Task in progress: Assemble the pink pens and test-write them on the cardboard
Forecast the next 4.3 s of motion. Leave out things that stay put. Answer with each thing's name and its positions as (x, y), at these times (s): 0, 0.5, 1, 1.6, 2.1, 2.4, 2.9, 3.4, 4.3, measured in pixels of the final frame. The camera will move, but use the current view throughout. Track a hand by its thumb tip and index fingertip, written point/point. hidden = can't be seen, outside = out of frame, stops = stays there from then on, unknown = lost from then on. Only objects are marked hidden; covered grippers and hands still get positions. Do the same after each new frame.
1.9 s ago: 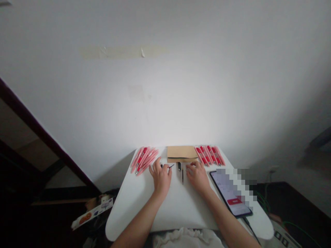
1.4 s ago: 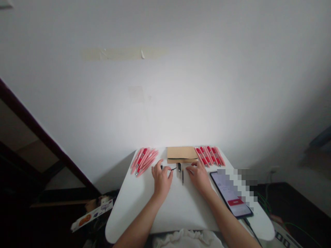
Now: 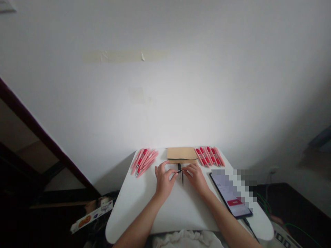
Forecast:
left hand: (175, 174)/(176, 173) (175, 174)/(176, 173) (176, 174)/(178, 173) (176, 174)/(177, 173) (176, 174)/(177, 172) (174, 172)/(175, 171) (171, 170)/(172, 169) stops
right hand: (184, 170)/(181, 170) (182, 173)/(181, 172) (182, 173)/(180, 174) (182, 172)/(181, 173) (182, 172)/(180, 174) (185, 169)/(181, 166) (182, 172)/(176, 170) (180, 173)/(175, 172) (185, 167)/(182, 168)

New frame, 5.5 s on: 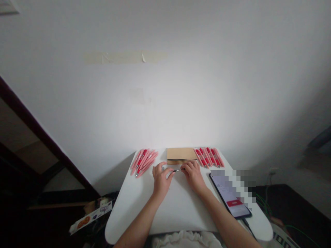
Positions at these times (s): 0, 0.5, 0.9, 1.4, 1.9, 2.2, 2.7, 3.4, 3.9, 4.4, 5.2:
thin black ink refill: (176, 170) (177, 171) (177, 172) (182, 167) (186, 164) (186, 164) hidden hidden hidden hidden hidden
left hand: (172, 172)/(173, 170) (172, 172)/(173, 171) (173, 173)/(173, 172) (172, 171)/(172, 169) (171, 170)/(171, 170) (170, 171)/(171, 170) (168, 172)/(169, 170) (167, 172)/(168, 170) (163, 172)/(165, 169) stops
right hand: (182, 169)/(180, 169) (182, 171)/(179, 169) (181, 172)/(178, 170) (184, 168)/(181, 166) (188, 165)/(186, 164) (186, 167)/(184, 164) (183, 171)/(179, 171) (184, 171)/(179, 168) (193, 169)/(185, 166) (196, 174)/(188, 174) (192, 173)/(190, 174)

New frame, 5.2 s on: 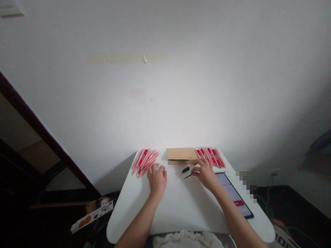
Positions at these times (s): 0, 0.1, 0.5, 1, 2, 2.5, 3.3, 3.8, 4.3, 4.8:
thin black ink refill: (189, 176) (188, 172) (186, 163) (188, 166) (188, 166) (186, 167) (183, 170) stops
left hand: (164, 172)/(165, 169) (164, 172)/(165, 169) (165, 171)/(166, 169) (165, 170)/(166, 169) (166, 169)/(167, 170) (170, 169)/(171, 169) (170, 171)/(172, 170) stops
right hand: (194, 173)/(192, 174) (193, 170)/(191, 171) (191, 164)/(190, 163) (192, 166)/(191, 166) (192, 167)/(190, 166) (189, 169)/(188, 170) (188, 170)/(186, 171) stops

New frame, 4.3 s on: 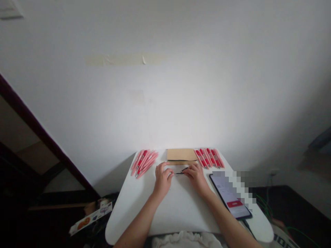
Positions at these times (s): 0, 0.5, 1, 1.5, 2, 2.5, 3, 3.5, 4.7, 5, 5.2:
thin black ink refill: (179, 173) (179, 173) (179, 173) (179, 173) (177, 173) (174, 167) (175, 168) (173, 166) (176, 170) stops
left hand: (171, 173)/(173, 173) (171, 173)/(172, 173) (172, 173)/(173, 174) (172, 174)/(174, 174) (171, 173)/(173, 173) (166, 170)/(167, 170) (167, 170)/(168, 170) (165, 170)/(166, 170) (168, 170)/(169, 170) stops
right hand: (185, 173)/(182, 173) (185, 172)/(182, 172) (185, 172)/(181, 172) (184, 172)/(181, 172) (184, 172)/(181, 171) (189, 171)/(184, 168) (188, 172)/(185, 171) (191, 171)/(188, 169) (190, 170)/(186, 168) stops

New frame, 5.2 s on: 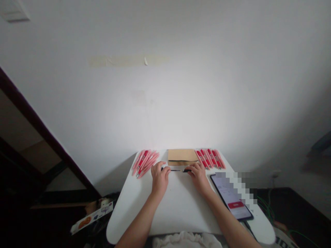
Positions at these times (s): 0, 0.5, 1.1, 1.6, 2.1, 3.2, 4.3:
thin black ink refill: (176, 170) (176, 171) (176, 170) (178, 167) (181, 165) (180, 166) (178, 169)
left hand: (168, 170)/(170, 170) (168, 171)/(170, 171) (168, 170)/(170, 168) (165, 170)/(163, 164) (162, 172)/(159, 172) (163, 168)/(164, 168) (166, 170)/(168, 169)

